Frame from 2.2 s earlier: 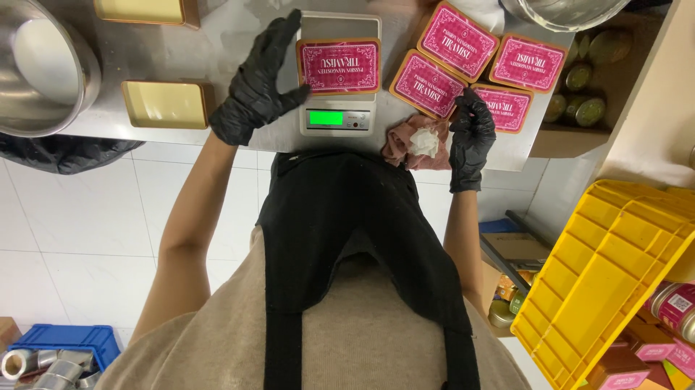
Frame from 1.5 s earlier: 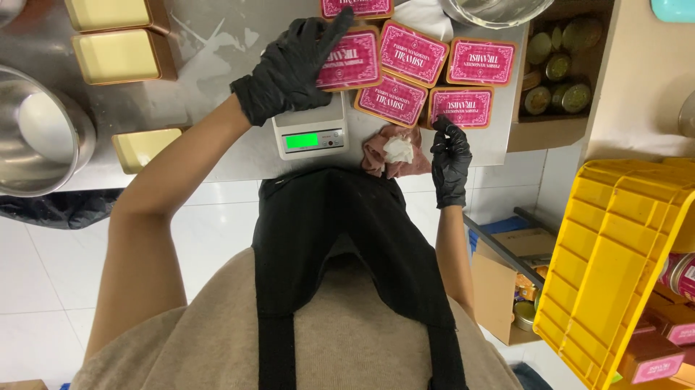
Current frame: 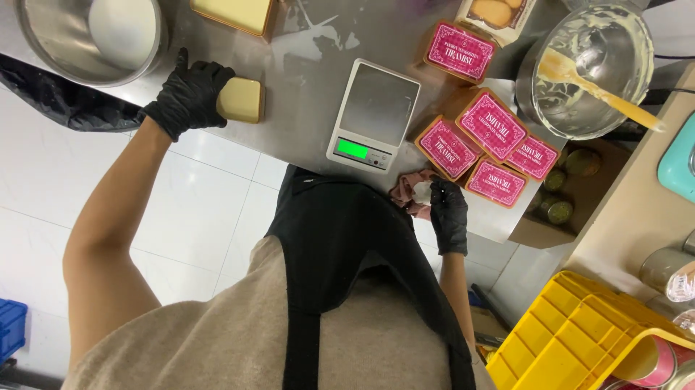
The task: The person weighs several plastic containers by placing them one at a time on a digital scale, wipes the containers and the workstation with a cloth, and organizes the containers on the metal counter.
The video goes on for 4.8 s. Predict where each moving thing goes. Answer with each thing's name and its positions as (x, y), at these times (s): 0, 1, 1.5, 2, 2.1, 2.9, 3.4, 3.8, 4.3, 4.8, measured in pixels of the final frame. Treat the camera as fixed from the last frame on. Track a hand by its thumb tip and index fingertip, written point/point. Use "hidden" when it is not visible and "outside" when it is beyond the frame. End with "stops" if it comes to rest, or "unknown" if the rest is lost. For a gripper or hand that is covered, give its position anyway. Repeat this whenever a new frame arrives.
rectangular gold tin of cream: (230, 97) (392, 105) (372, 122) stops
tin lid with pink tiramisu label: hidden hidden hidden hidden hidden (463, 189) (431, 184) (409, 160) (405, 145) (409, 154)
crumpled white tissue: (422, 192) (440, 190) (440, 201) (452, 219) (456, 221) (478, 219) (436, 222) (431, 193) (374, 182) (379, 194)
left hand: (222, 123)/(230, 75) (379, 131)/(403, 76) unknown
right hand: (434, 190)/(435, 183) (430, 193)/(447, 181) (425, 199)/(450, 186) (443, 214)/(464, 209) (447, 219)/(465, 214) (503, 222)/(506, 209) (448, 196)/(450, 191) (422, 191)/(432, 177) (376, 185)/(371, 169) (392, 199)/(377, 183)

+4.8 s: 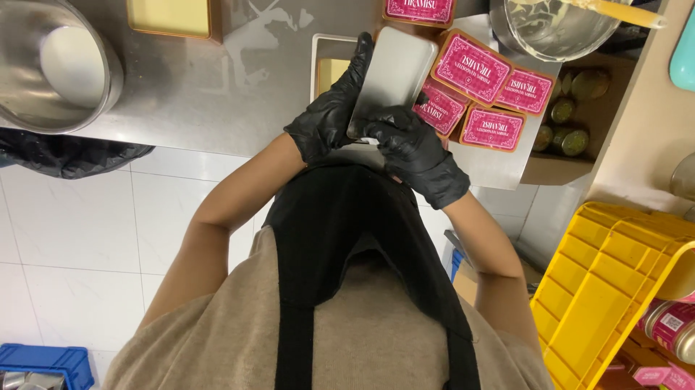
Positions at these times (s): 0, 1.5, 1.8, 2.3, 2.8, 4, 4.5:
tin lid with pink tiramisu label: (391, 83) (383, 72) (361, 60) (354, 73) (356, 73) (352, 78) (359, 79)
crumpled white tissue: (370, 139) (391, 114) (458, 118) (460, 147) (446, 147) (435, 153) (433, 149)
left hand: (371, 80)/(395, 60) (359, 96)/(365, 38) (380, 102)/(381, 22) (369, 115)/(380, 38) (319, 23)/outside (388, 108)/(413, 73) (371, 130)/(392, 61)
right hand: (385, 141)/(365, 126) (392, 119)/(386, 102) (452, 121)/(463, 107) (456, 148)/(467, 139) (444, 148)/(452, 139) (433, 153)/(440, 143) (431, 150)/(437, 139)

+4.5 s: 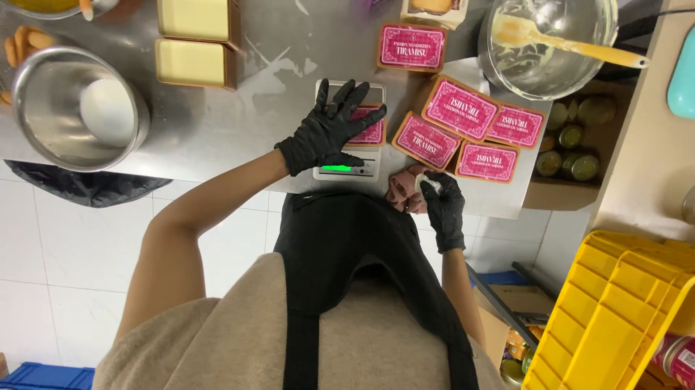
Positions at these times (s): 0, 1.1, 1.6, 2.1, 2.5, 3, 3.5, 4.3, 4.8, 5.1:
rectangular gold tin of cream: (354, 125) (354, 125) (355, 95) (359, 14) (367, 33) stops
tin lid with pink tiramisu label: (354, 124) (364, 117) (357, 93) (361, 13) (368, 27) stops
rectangular gold tin of cream: hidden outside outside outside outside outside (275, 25) (376, 141) stops
crumpled white tissue: (427, 183) (409, 192) (413, 194) (417, 201) (409, 209) (408, 209) (423, 201) (391, 127) (391, 129) (404, 135)
left hand: (366, 167)/(383, 107) (381, 153)/(413, 107) (349, 123)/(377, 58) (350, 44)/outside (340, 24)/outside outside unknown
right hand: (425, 184)/(430, 174) (408, 192)/(410, 184) (411, 194)/(414, 187) (413, 202)/(418, 193) (408, 207)/(413, 200) (408, 204)/(413, 196) (426, 203)/(429, 194) (386, 128)/(386, 113) (389, 135)/(389, 129) (401, 136)/(400, 130)

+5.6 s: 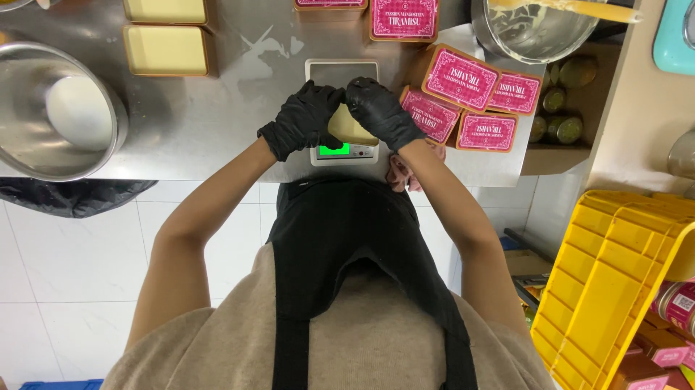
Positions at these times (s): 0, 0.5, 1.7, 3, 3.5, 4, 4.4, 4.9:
rectangular gold tin of cream: (345, 119) (338, 105) (349, 101) (359, 98) stops
crumpled white tissue: (378, 107) (375, 106) (382, 119) (418, 181) (408, 204) (409, 189) (405, 161) (411, 152)
left hand: (338, 149)/(342, 94) (350, 135)/(316, 87) (364, 144)/(346, 59) (324, 49)/outside unknown
right hand: (355, 104)/(353, 100) (373, 105)/(375, 99) (376, 117)/(381, 111) (421, 170)/(416, 166) (419, 194)/(417, 187) (417, 174)/(412, 168) (407, 136)/(403, 130) (407, 129)/(406, 120)

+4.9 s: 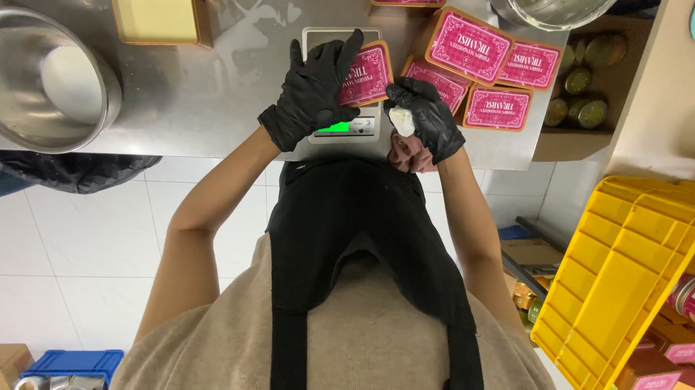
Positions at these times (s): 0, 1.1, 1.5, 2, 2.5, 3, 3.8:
tin lid with pink tiramisu label: (352, 78) (341, 28) (345, 15) (345, 18) (341, 30) (347, 49) (349, 50)
crumpled white tissue: (402, 121) (383, 81) (390, 71) (384, 73) (359, 120) (414, 134) (413, 141)
left hand: (355, 119)/(354, 34) (341, 46)/(347, 8) (346, 40)/outside (347, 41)/(345, 0) (347, 62)/outside (357, 84)/(365, 22) (371, 69)/(392, 34)
right hand: (397, 94)/(397, 85) (378, 74)/(383, 65) (382, 71)/(393, 60) (376, 74)/(381, 65) (351, 121)/(355, 107) (415, 133)/(420, 123) (415, 140)/(418, 130)

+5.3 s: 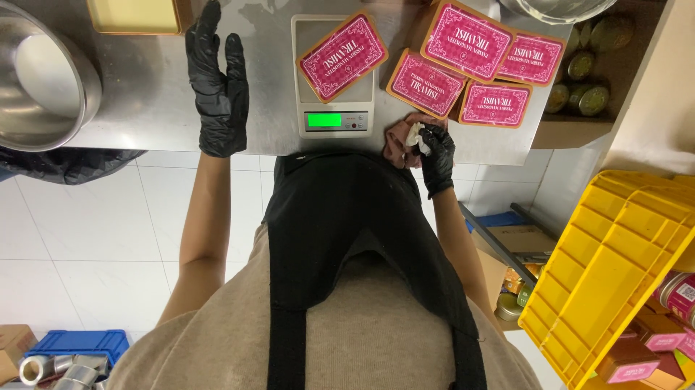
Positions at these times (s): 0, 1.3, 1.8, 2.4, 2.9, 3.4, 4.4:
rectangular gold tin of cream: (342, 58) hidden outside stops
tin lid with pink tiramisu label: (342, 56) hidden outside stops
rectangular gold tin of cream: outside outside outside outside outside (340, 55) (348, 54)
crumpled white tissue: (417, 138) (424, 139) (422, 134) (430, 141) (420, 135) (384, 84) (350, 102)
right hand: (427, 135)/(425, 127) (432, 138)/(428, 131) (421, 138)/(421, 128) (440, 133)/(436, 128) (430, 131)/(429, 126) (379, 87)/(390, 80) (352, 98)/(357, 87)

